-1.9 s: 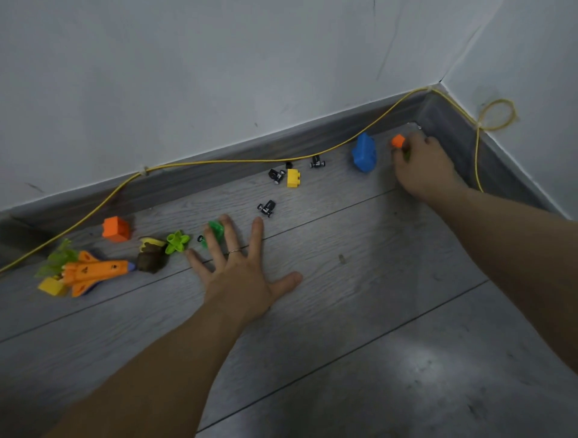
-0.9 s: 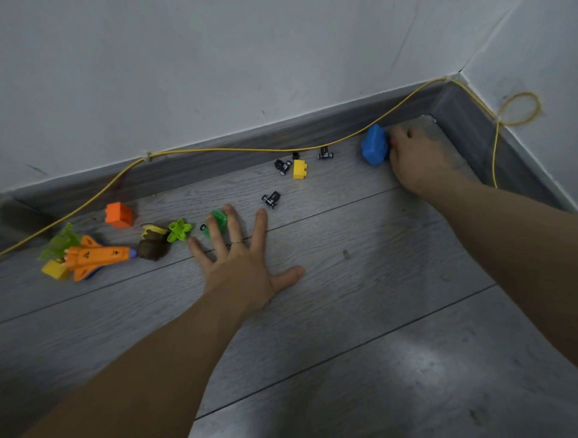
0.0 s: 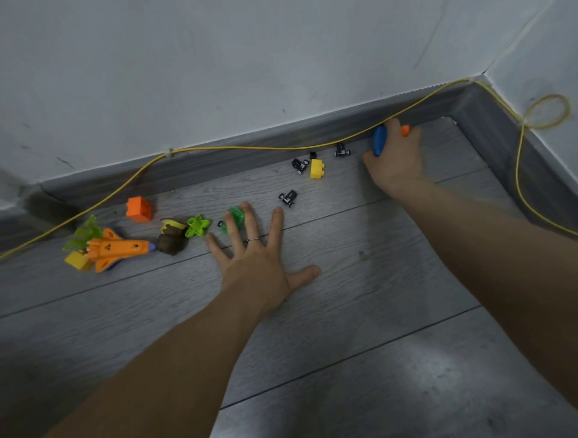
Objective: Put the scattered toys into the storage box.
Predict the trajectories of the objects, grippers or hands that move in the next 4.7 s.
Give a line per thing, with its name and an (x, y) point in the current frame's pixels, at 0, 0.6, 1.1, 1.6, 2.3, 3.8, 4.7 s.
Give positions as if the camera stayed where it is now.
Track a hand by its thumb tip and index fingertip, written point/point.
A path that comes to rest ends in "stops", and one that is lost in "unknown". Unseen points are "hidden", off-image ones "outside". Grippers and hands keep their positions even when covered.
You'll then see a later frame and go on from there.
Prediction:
blue toy camera: (380, 140) (360, 154) (368, 166) (353, 200) (355, 199) (353, 200) (192, 226)
small orange and green toy: (405, 130) (357, 166) (366, 194) (390, 185) (391, 189) (391, 188) (146, 312)
small yellow building block: (317, 169) (317, 169) (317, 169) (317, 169) (325, 168) (324, 180) (144, 250)
left hand: (320, 265)/(277, 204) (320, 264)/(278, 203) (295, 236)/(270, 205) (305, 182)/(296, 167) (325, 183)/(337, 170) (337, 180)/(325, 168) (143, 281)/(111, 280)
right hand: (368, 152)/(385, 130) (353, 157)/(356, 148) (370, 155)/(357, 159) (354, 181)/(362, 190) (355, 179)/(367, 187) (357, 178)/(367, 187) (158, 204)/(194, 235)

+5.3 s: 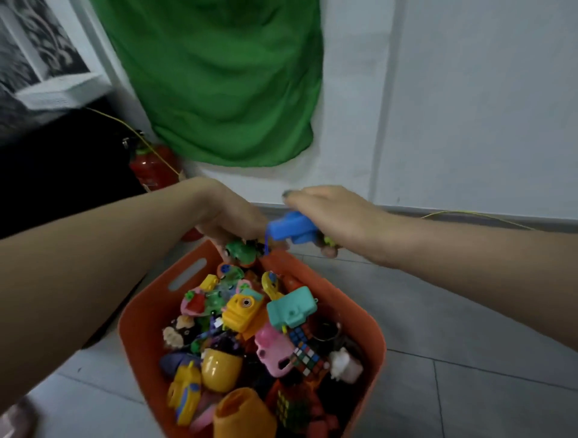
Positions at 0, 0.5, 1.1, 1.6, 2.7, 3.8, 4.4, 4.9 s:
blue toy camera: (293, 228) (268, 367) stops
small orange and green toy: (330, 241) (345, 348) (345, 348) (345, 348) (345, 348) (345, 348) (345, 348) hidden
translucent green toy: (241, 251) (222, 283) (222, 283) (222, 283) (222, 283) (222, 283) (222, 283) hidden
orange toy space shuttle: (396, 250) (396, 250) (396, 250) (401, 250) (423, 252) hidden (261, 294) (261, 294)
brown and yellow toy: (428, 254) (428, 254) (428, 254) (428, 261) (441, 267) (271, 295) (290, 243) (290, 243)
green plastic flower: (444, 255) (444, 255) (444, 255) hidden hidden (276, 267) (324, 242) (324, 242)
green leafy toy with yellow base: (377, 239) (377, 239) (377, 239) hidden hidden hidden (246, 270) (246, 270)
orange storage box: (253, 348) (253, 348) (253, 348) (253, 348) (253, 348) (253, 348) (246, 350) (338, 317)
left hand: (282, 247)/(276, 254) (304, 234)/(300, 237) (389, 268)/(374, 242) (401, 262)/(392, 231) (426, 259)/(414, 248) unknown
right hand: (281, 196)/(292, 224) (323, 219)/(333, 234) (439, 275)/(452, 246) (418, 262)/(426, 243) (432, 275)/(439, 260) (251, 281)/(251, 234) (317, 287)/(320, 282) (366, 238)/(368, 234)

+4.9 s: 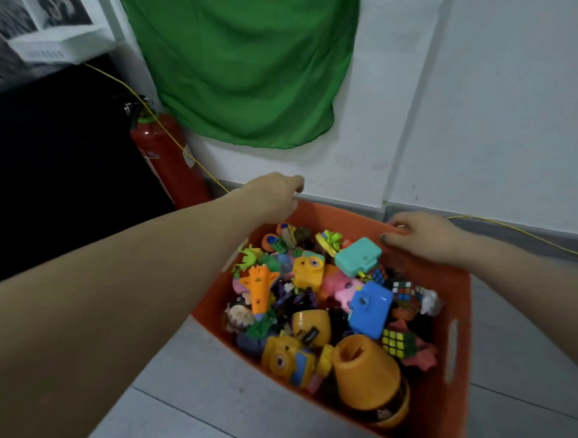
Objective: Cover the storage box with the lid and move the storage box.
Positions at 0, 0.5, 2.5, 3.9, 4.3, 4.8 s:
pink box lid: hidden hidden outside outside outside (71, 289)
left hand: (296, 197)/(297, 189) (138, 253)/(134, 253) (93, 366)/(96, 358) (142, 333)/(150, 324) (109, 207)/(129, 209) unknown
right hand: (381, 238)/(383, 233) (161, 247)/(162, 226) (123, 287)/(137, 290) (151, 259)/(146, 267) (174, 206)/(174, 239) unknown

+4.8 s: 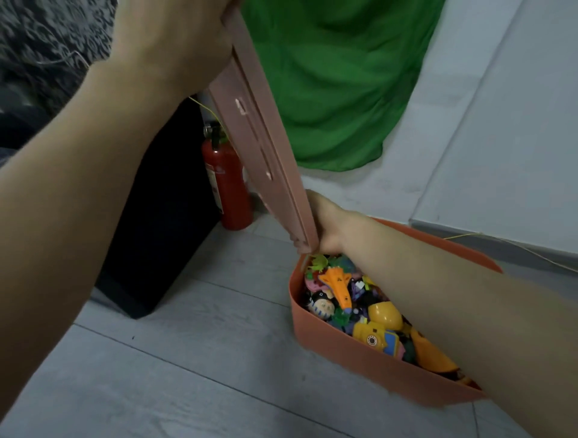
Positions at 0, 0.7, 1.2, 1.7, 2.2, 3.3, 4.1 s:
orange storage box: (384, 321) (384, 321) (384, 321) (384, 321) (410, 359) hidden hidden
pink box lid: (288, 269) (389, 229) (391, 272) (390, 284) (384, 283) outside outside

